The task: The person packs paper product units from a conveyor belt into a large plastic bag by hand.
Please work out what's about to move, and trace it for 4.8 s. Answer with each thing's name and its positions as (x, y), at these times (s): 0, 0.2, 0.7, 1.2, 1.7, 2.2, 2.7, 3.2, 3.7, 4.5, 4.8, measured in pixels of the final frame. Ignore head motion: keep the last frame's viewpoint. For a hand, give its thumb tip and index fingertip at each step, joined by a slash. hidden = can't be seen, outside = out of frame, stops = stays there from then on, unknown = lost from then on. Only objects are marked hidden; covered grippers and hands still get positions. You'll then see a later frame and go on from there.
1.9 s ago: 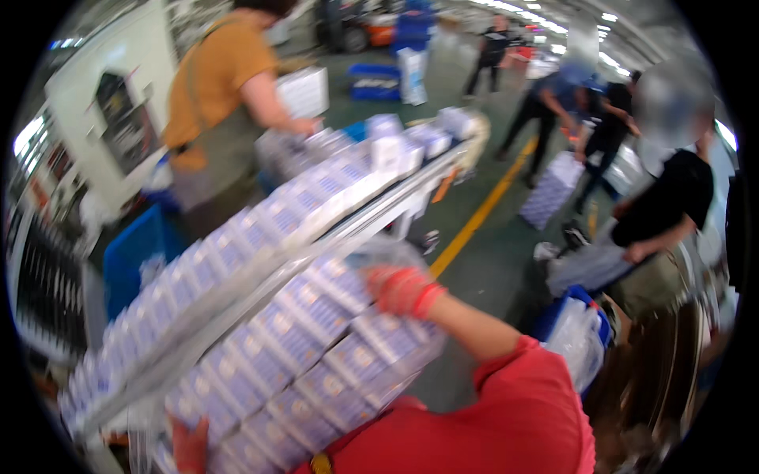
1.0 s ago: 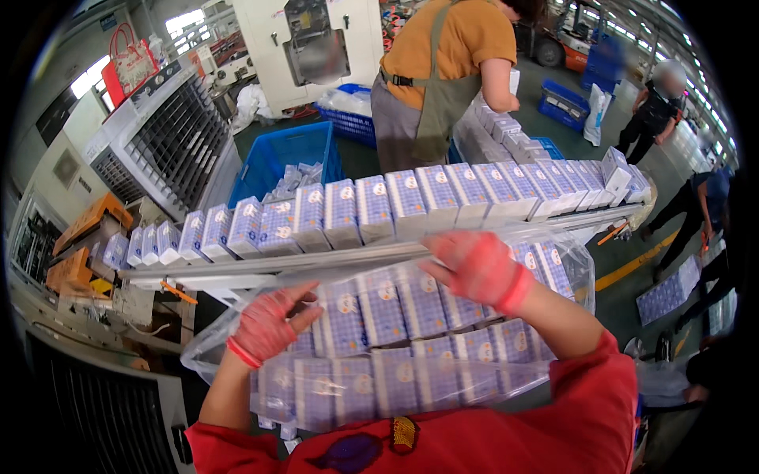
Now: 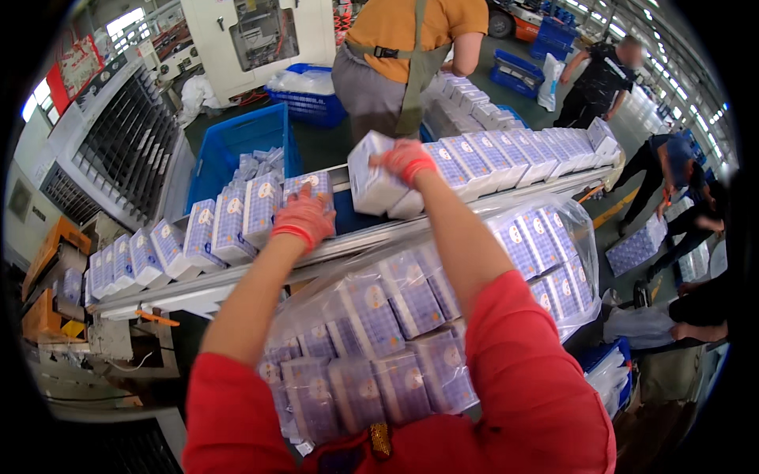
large clear plastic bag: (421, 320) (421, 320) (421, 339) (416, 330) (393, 339) (435, 324) (453, 298) (456, 296) (422, 321) (510, 267) (527, 262)
purple tissue pack: (377, 173) (384, 108) (291, 340) (294, 345) (388, 376) stops
purple tissue pack: hidden hidden (314, 226) (314, 226) (346, 193) (265, 344) (293, 312) (289, 317) (269, 346) stops
left hand: (331, 220)/(326, 200) (326, 318)/(334, 299) (289, 335)/(299, 317) (289, 353)/(277, 317) (303, 369)/(294, 351) (245, 295)/(272, 280) (235, 279)/(240, 262) (198, 325)/(186, 298) (149, 341)/(145, 331) (560, 296)/(568, 255) (404, 281)/(408, 243)
right hand: (372, 162)/(392, 143) (391, 96)/(387, 96) (303, 339)/(326, 293) (305, 318)/(320, 296) (337, 169)/(354, 140) (269, 351)/(259, 290) (246, 325)/(245, 292) (240, 351)/(234, 319) (429, 307)/(418, 285) (609, 226)/(609, 217) (606, 213)/(606, 206)

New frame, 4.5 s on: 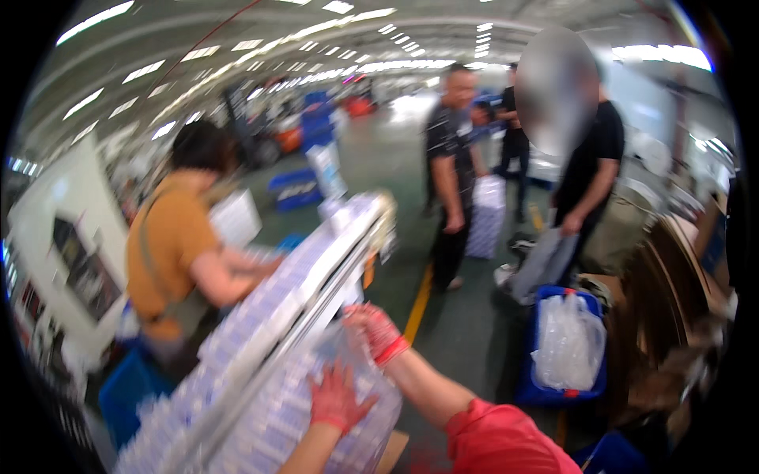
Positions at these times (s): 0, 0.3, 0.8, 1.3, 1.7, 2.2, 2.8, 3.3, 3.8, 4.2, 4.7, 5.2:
large clear plastic bag: (314, 409) (318, 400) outside outside outside outside outside outside outside outside (279, 471) outside
row of purple tissue packs: hidden hidden (141, 468) (152, 463) (159, 459) (163, 461) (167, 457) (123, 429) (199, 412) (296, 464) outside outside
left hand: (380, 393)/(358, 360) (243, 465)/(222, 442) unknown
right hand: (356, 319)/(354, 309) (345, 312)/(339, 308) (172, 367)/(171, 349) (172, 435)/(180, 391) (175, 430)/(186, 392) (183, 422)/(182, 385) (184, 423)/(178, 392) (145, 396)/(139, 356) (289, 342)/(283, 292) (375, 395)/(355, 335) (411, 344)/(393, 343) (303, 449)/(299, 422)

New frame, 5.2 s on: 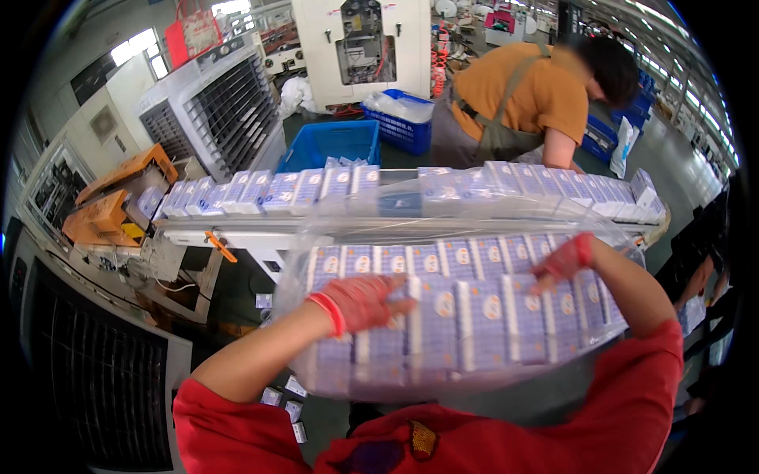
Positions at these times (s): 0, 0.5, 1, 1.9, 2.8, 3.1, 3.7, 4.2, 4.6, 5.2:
row of purple tissue packs: (457, 322) (398, 350) (432, 337) (432, 337) (469, 335) (449, 256) stops
purple tissue pack: hidden (408, 195) (300, 144) hidden hidden hidden hidden hidden hidden hidden
small bunch of purple tissue packs: hidden hidden hidden hidden hidden (328, 185) (326, 199) (320, 177) (266, 124) hidden
purple tissue pack: hidden hidden hidden hidden hidden hidden (193, 204) (193, 204) (224, 203) (239, 109)
purple tissue pack: hidden hidden hidden hidden hidden hidden (358, 183) (358, 183) (349, 190) (333, 120)
left hand: (409, 307)/(398, 275) (367, 358)/(387, 311) (287, 369)/(306, 312) (263, 317)/(269, 285) (365, 314)/(355, 288) (287, 234)/(300, 216) (320, 205)/(308, 194) (304, 173)/(288, 155) (227, 200)/(222, 167) (241, 167)/(243, 146)
right hand: (524, 300)/(518, 279) (405, 190)/(415, 186) (303, 173)/(359, 61) (447, 306)/(461, 278) (583, 295)/(579, 276) (457, 191)/(462, 172) (318, 197)/(364, 172) (323, 176)/(360, 154) (345, 191)/(374, 181) (361, 131)/(386, 129)

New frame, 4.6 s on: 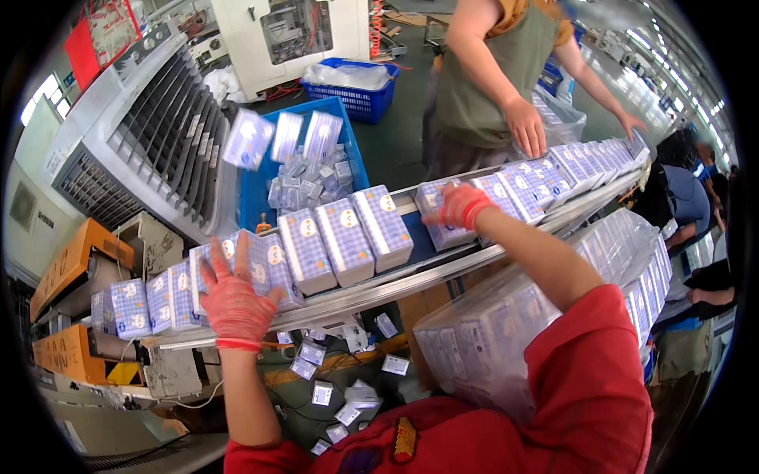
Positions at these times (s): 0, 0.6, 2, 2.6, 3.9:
purple tissue pack: (225, 270) (200, 121) hidden hidden hidden
purple tissue pack: (445, 213) (387, 114) hidden hidden hidden
row of purple tissue packs: (338, 243) (338, 243) (373, 231) (414, 226) (685, 241)
left hand: (265, 286)/(228, 234) (265, 224)/(254, 187) (289, 281)/(253, 255) (331, 256)/(283, 215) (595, 186)/(576, 82)
right hand: (427, 213)/(446, 188) (433, 129)/(446, 119) (444, 215)/(463, 170) (465, 208)/(475, 169) (680, 184)/(679, 157)

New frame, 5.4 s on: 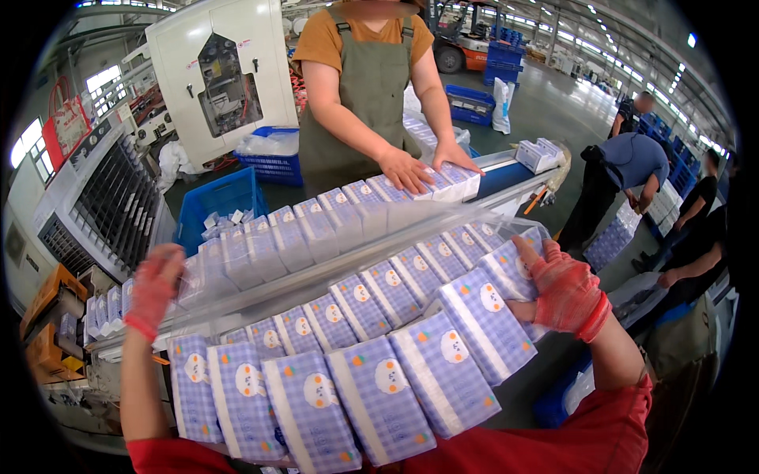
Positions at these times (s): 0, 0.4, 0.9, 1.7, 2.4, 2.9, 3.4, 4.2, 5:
large clear plastic bag: (356, 290) (354, 306) (354, 306) (354, 306) (404, 304) (356, 341) stops
row of purple tissue packs: (374, 391) (372, 395) (360, 339) (381, 280) (359, 276) (372, 278) (400, 275) (343, 289) (397, 256)
pair of purple tissue packs: hidden hidden hidden hidden hidden hidden (135, 304) (167, 269) (216, 329)
left hand: (167, 273)/(169, 277) (228, 413)/(171, 335) (242, 392)/(185, 327) (237, 340)/(222, 321) (240, 331)/(217, 311) (288, 346)/(246, 313) (160, 278)/(155, 270) (168, 258)/(147, 243) (221, 323)/(178, 278)
right hand: (495, 310)/(507, 236) (513, 322)/(520, 235) (484, 268)/(481, 210) (490, 225)/(492, 211) (496, 202)/(500, 198) (490, 257)/(496, 220) (504, 232)/(525, 213) (331, 282)/(327, 262) (268, 330)/(259, 319)

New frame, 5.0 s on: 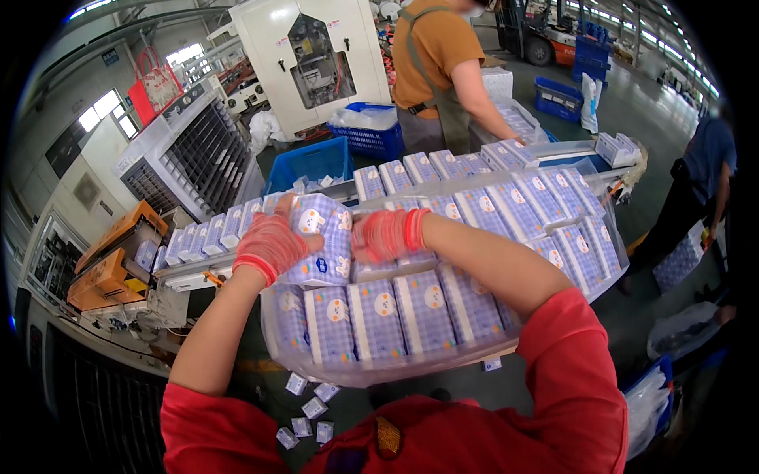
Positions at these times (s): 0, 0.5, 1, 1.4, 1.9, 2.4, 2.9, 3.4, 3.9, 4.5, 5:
large clear plastic bag: (445, 278) (444, 271) (448, 279) (436, 276) (441, 281) (460, 268) (460, 259) (478, 260) (498, 245) (543, 262) (643, 299)
row of purple tissue packs: (486, 213) (482, 216) (482, 216) (482, 216) (482, 216) (482, 216) (482, 216) (482, 216) (482, 216) (482, 216) (621, 278)
pair of purple tissue packs: (311, 239) (306, 251) (316, 257) (325, 259) (321, 261) (321, 261) (321, 261) hidden hidden hidden hidden
left hand: (315, 240)/(282, 200) (260, 239)/(261, 235) (301, 255)/(301, 258) (272, 230)/(280, 229) (281, 312)/(272, 282) (292, 339)/(258, 293) (561, 260)/(560, 223) (567, 241)/(575, 217) unknown
right hand: (356, 260)/(349, 251) (257, 223)/(279, 208) (280, 229)/(298, 208) (295, 251)/(305, 244) (481, 265)/(475, 240) (468, 264)/(468, 252) (593, 225)/(589, 234) (639, 226)/(637, 244) (589, 213)/(599, 215) (617, 242)/(614, 253) (693, 338)/(692, 351)

